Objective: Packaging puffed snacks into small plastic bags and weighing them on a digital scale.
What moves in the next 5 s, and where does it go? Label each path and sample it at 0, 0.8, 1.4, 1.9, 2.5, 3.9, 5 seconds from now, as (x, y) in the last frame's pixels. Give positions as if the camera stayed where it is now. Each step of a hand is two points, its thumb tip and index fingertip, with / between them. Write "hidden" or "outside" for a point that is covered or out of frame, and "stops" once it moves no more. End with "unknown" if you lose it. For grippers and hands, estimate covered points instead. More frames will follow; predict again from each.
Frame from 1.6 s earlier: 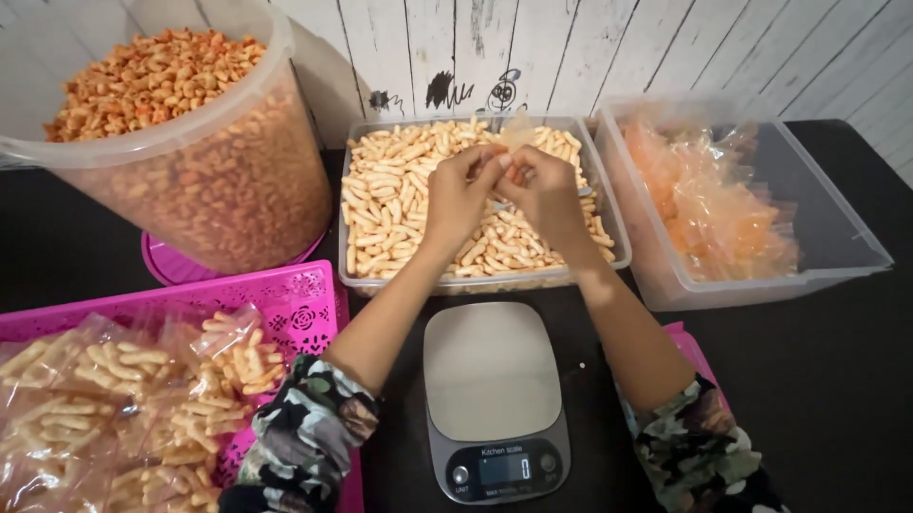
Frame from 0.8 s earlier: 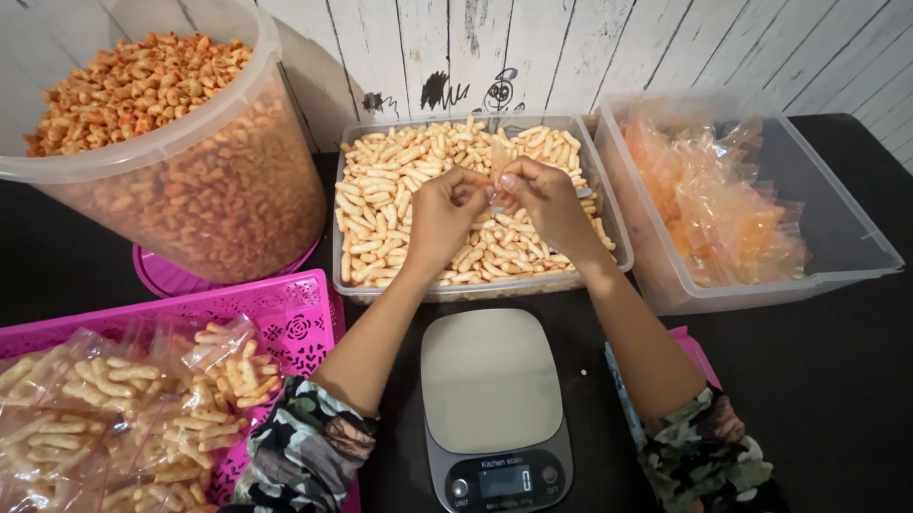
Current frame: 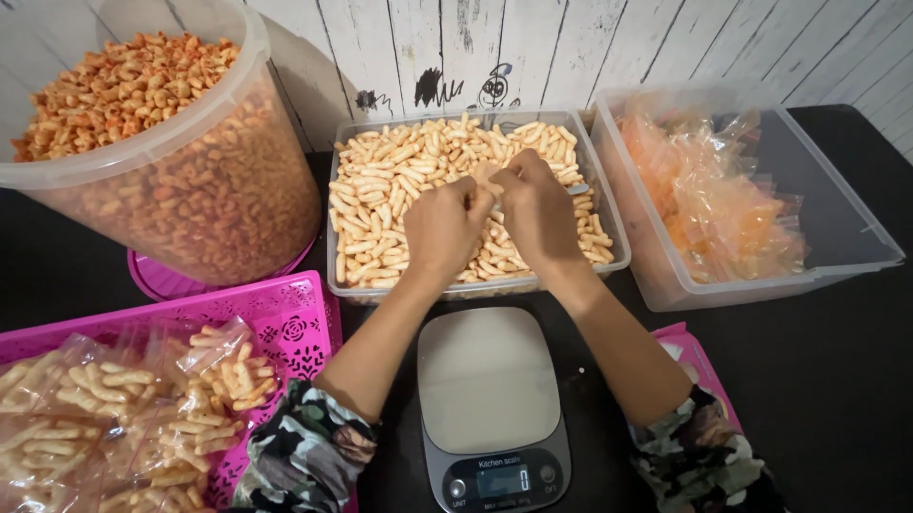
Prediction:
metal spoon: (576, 190) (527, 202) (558, 174) (555, 187) (497, 181) (493, 173) (528, 159)
small clear plastic bag: (488, 180) (474, 181) (453, 170) (454, 197) (478, 207) (467, 200) (455, 198)
left hand: (489, 199)/(476, 216) (499, 208)/(484, 148) (510, 193)/(462, 113) (472, 217)/(469, 174) (498, 222)/(485, 177) (490, 212)/(482, 173) (466, 203)/(461, 173)
right hand: (498, 191)/(492, 187) (560, 192)/(545, 178) (575, 144)/(575, 141) (583, 156)/(580, 146) (513, 151)/(517, 131) (513, 145)/(518, 123) (581, 127)/(586, 112)

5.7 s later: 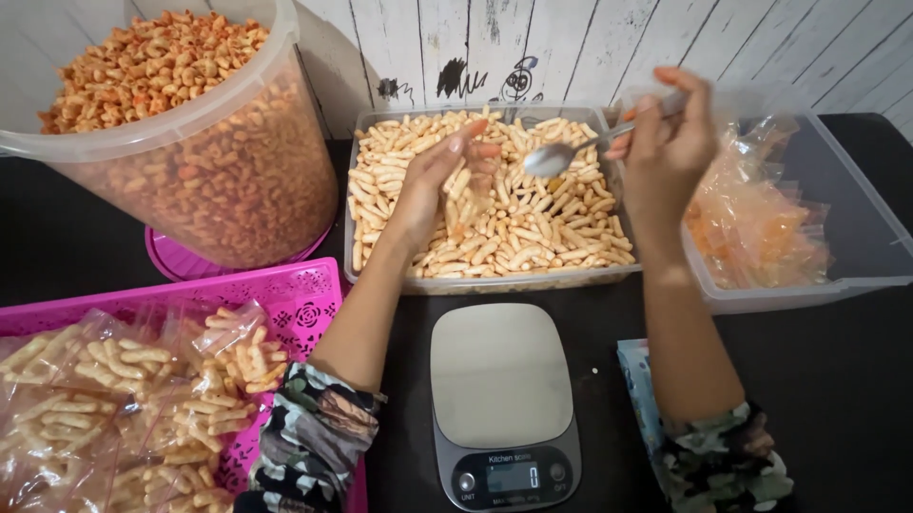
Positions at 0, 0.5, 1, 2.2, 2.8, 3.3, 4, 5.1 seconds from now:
metal spoon: (596, 140) (577, 208) stops
small clear plastic bag: (465, 197) (490, 192) (513, 355) (503, 359) outside hidden hidden hidden
left hand: (464, 141)/(486, 124) (512, 168)/(499, 140) (490, 319)/(507, 301) (492, 329)/(498, 319) outside (135, 332)/(91, 274) (487, 242)/(486, 205) (507, 182)/(483, 151)
right hand: (649, 97)/(650, 78) (549, 152)/(560, 123) (523, 315)/(519, 303) (504, 327)/(504, 315) (468, 258)/(470, 253) (511, 264)/(509, 257) (736, 218)/(746, 218) (536, 197)/(536, 189)

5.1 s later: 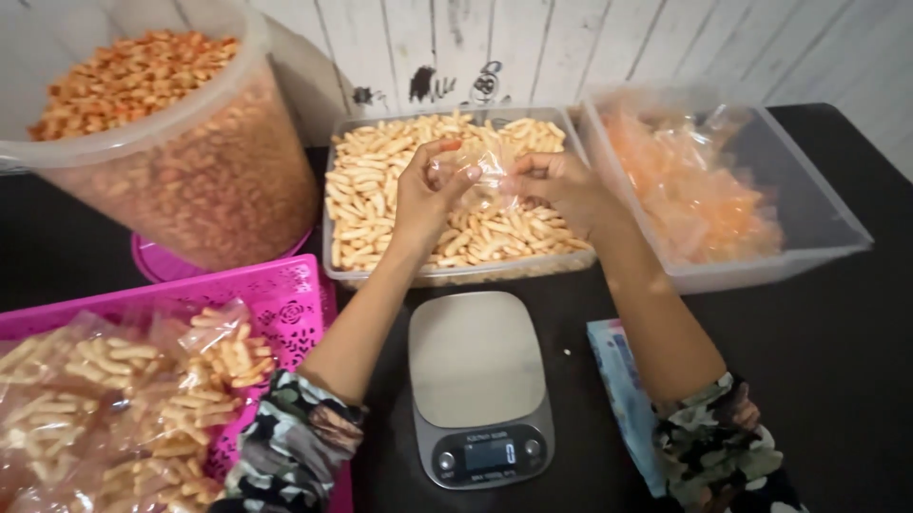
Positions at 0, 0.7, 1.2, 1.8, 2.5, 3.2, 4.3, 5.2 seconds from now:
metal spoon: (548, 192) (548, 192) (548, 192) (548, 192) (525, 191) (529, 163) (534, 146) (525, 177)
small clear plastic bag: (486, 171) (493, 161) (481, 196) (484, 199) (429, 172) (418, 181) (451, 184) (434, 191)
left hand: (477, 172)/(454, 145) (476, 176)/(489, 181) (480, 200)/(470, 212) (496, 220)/(497, 156) (457, 193)/(435, 137) (429, 187)/(425, 153) (468, 197)/(451, 161) (440, 204)/(433, 180)
right hand: (504, 185)/(505, 178) (474, 188)/(491, 191) (481, 185)/(479, 178) (481, 198)/(475, 190) (555, 192)/(541, 202) (546, 154)/(542, 152) (569, 115)/(568, 106) (546, 149)/(542, 140)

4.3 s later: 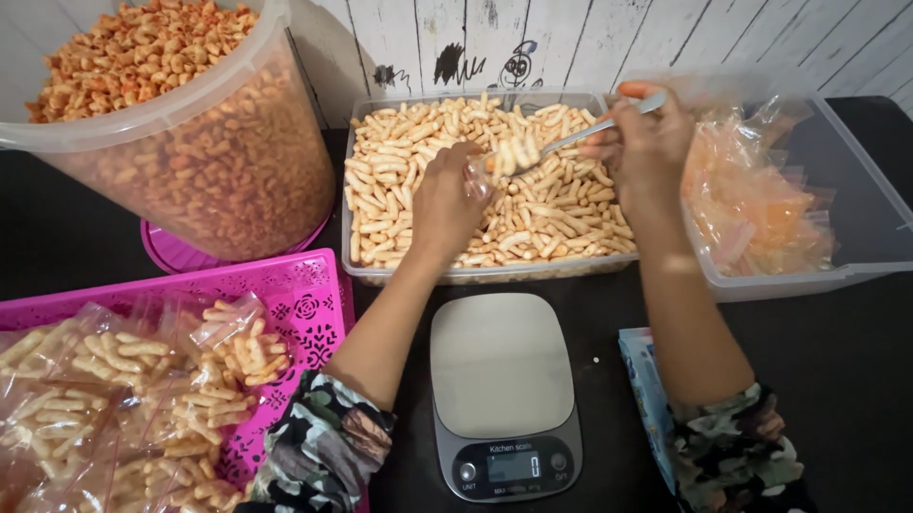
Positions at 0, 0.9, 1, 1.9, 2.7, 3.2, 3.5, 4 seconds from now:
metal spoon: (573, 138) (558, 170) (562, 167) (533, 146) (567, 187) stops
small clear plastic bag: (479, 177) (460, 183) (460, 180) (484, 177) (492, 197) (516, 296) (503, 373) (500, 375)
left hand: (497, 191)/(480, 151) (466, 197)/(459, 171) (471, 203)/(459, 171) (509, 192)/(487, 146) (466, 133)/(504, 107) (510, 261)/(506, 257) (486, 341)/(489, 337) (462, 312)/(459, 288)
right hand: (616, 105)/(616, 95) (584, 141)/(580, 131) (591, 141)/(592, 131) (574, 107)/(561, 98) (539, 149)/(556, 115) (523, 261)/(522, 249) (511, 340)/(502, 325) (546, 299)/(546, 282)

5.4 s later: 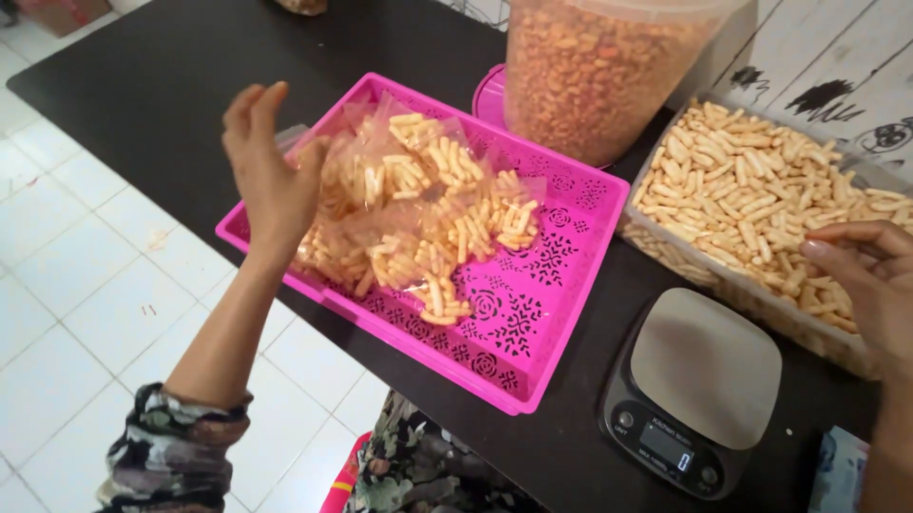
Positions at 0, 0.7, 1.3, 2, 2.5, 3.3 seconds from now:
small clear plastic bag: hidden hidden outside (840, 194) (827, 188) (834, 219)
left hand: (314, 140)/(286, 90) (755, 240)/(780, 208) (814, 270)/(831, 243) (798, 183)/(794, 150) (832, 208)/(834, 211) (803, 260)/(870, 180)
right hand: (805, 243)/(820, 236) outside outside (868, 229)/(870, 227) (796, 220)/(809, 220) (854, 222)/(854, 211)

